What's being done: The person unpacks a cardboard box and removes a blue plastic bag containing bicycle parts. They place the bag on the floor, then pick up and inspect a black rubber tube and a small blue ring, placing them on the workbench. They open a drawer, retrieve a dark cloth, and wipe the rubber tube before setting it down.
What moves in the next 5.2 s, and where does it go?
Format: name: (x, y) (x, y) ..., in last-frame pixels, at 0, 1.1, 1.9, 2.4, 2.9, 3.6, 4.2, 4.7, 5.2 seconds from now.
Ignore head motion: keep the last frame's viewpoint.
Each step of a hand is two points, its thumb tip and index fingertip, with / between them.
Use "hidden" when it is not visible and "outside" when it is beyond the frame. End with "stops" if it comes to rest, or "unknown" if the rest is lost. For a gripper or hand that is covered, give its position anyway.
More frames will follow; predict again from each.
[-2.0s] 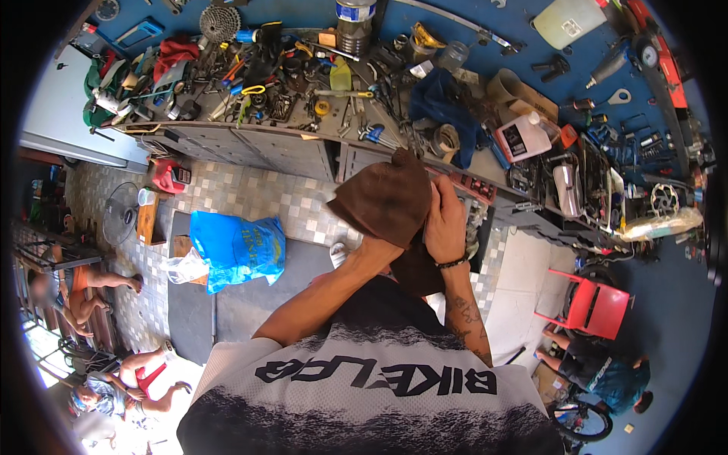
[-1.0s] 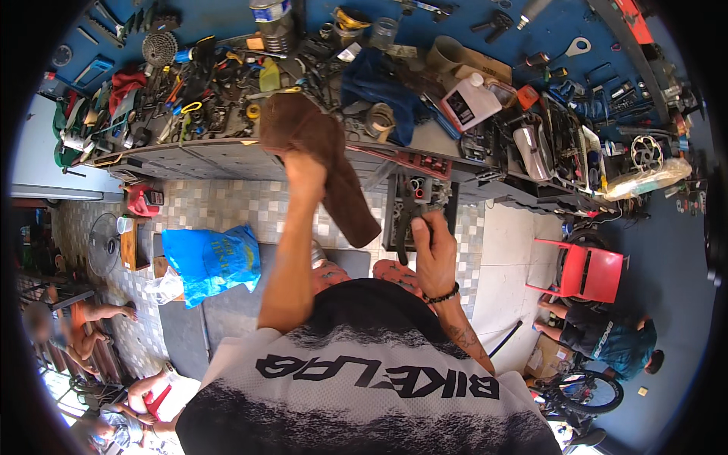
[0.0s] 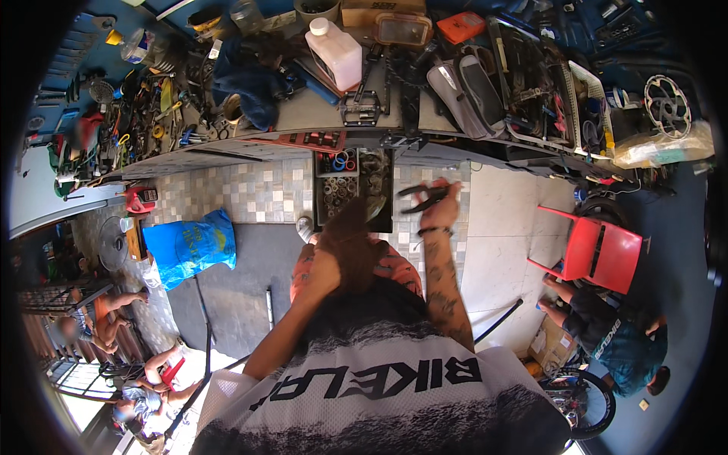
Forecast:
dark brown cloth: (350, 245) (243, 260) (184, 287) (183, 328) (147, 284) (139, 299) (156, 302) (163, 280) (142, 288)
flat silver metal tool: hidden hidden hidden (235, 95) (127, 224) (124, 269) (125, 303) (123, 265) (120, 283)
left hand: (349, 252)/(348, 237) (214, 284)/(224, 260) (179, 319)/(181, 299) (169, 332)/(176, 324) (147, 289)/(145, 278) (128, 300)/(126, 292) (133, 303)/(132, 293) (147, 279)/(146, 268) (139, 302)/(130, 294)
right hand: (454, 182)/(435, 182) (227, 173)/(230, 171) (219, 104)/(225, 99) (232, 94)/(237, 87) (137, 226)/(141, 221) (147, 287)/(149, 280) (139, 299)/(147, 293) (115, 269)/(131, 263) (104, 273)/(110, 274)

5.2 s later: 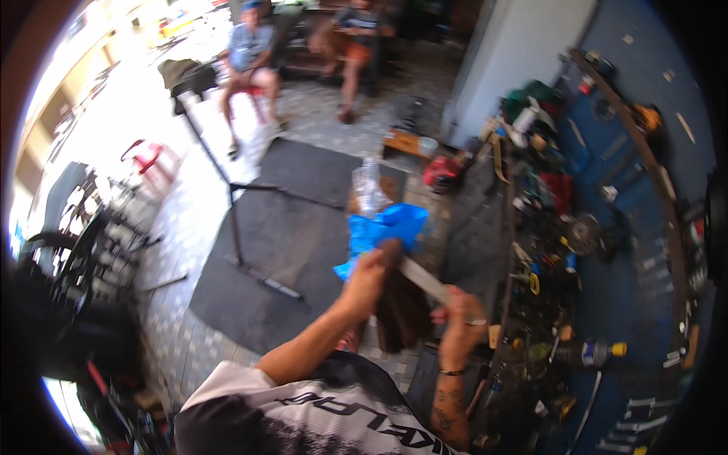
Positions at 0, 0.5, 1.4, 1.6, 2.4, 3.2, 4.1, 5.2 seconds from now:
dark brown cloth: (399, 301) (402, 223) (431, 167) (433, 153) (463, 197) (477, 222) (507, 175) (487, 104)
flat silver metal tool: (427, 282) (459, 198) (615, 163) (616, 162) hidden hidden (611, 149) (611, 149)
round black lid: hidden (522, 221) (522, 221) (522, 221) (522, 221) (522, 221) (510, 194) hidden
left hand: (382, 273)/(397, 257) (391, 189)/(399, 199) (409, 142)/(420, 146) (411, 131)/(422, 135) (455, 188)/(456, 179) (485, 232)/(484, 221) (525, 199)/(527, 177) (496, 112)/(498, 111)
right hand: (461, 298)/(449, 290) (460, 205)/(451, 213) (621, 152)/(619, 158) (620, 152)/(617, 163) (423, 186)/(440, 164) (515, 236)/(528, 222) (503, 197)/(516, 184) (535, 149)/(545, 154)

